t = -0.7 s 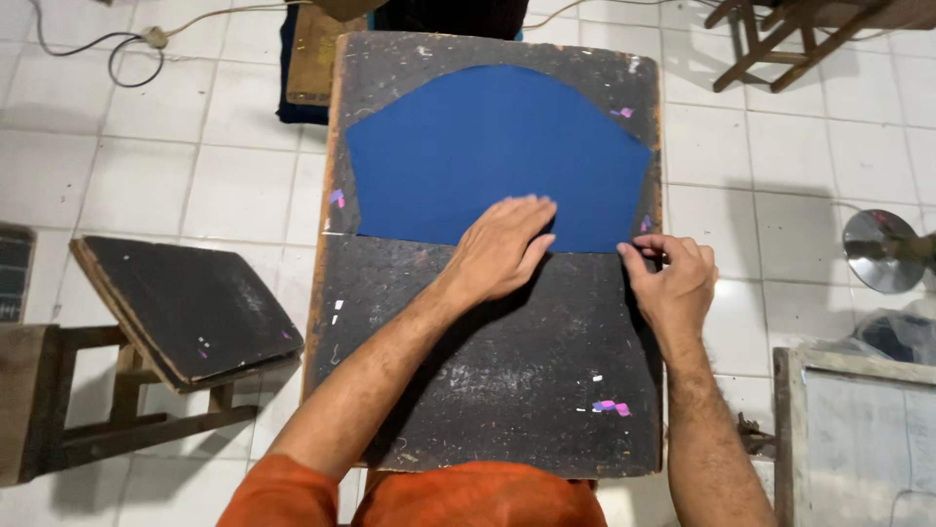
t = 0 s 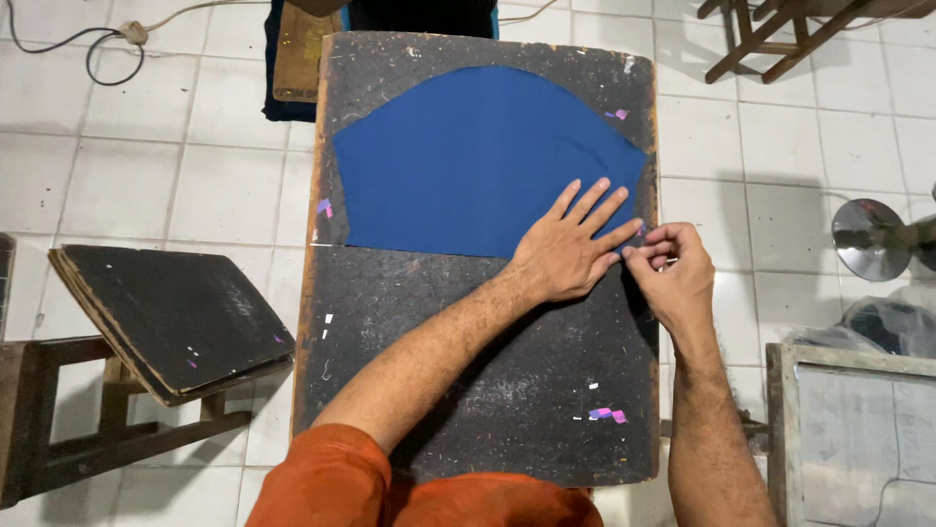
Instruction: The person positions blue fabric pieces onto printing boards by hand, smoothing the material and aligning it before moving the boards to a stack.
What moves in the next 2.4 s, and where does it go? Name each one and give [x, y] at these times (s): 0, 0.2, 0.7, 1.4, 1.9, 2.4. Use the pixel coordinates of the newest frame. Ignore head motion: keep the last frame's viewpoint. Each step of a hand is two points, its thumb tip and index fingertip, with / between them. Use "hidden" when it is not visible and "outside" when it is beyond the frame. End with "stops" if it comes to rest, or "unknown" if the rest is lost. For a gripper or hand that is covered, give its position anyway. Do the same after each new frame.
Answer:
left hand: [620, 255]/[641, 219] [618, 259]/[625, 248] [427, 144]/[385, 103] [509, 226]/[480, 167] [566, 498]/[594, 423] outside
right hand: [631, 249]/[651, 239] [628, 189]/[624, 170] [489, 150]/[506, 105] [615, 374]/[661, 336] outside outside

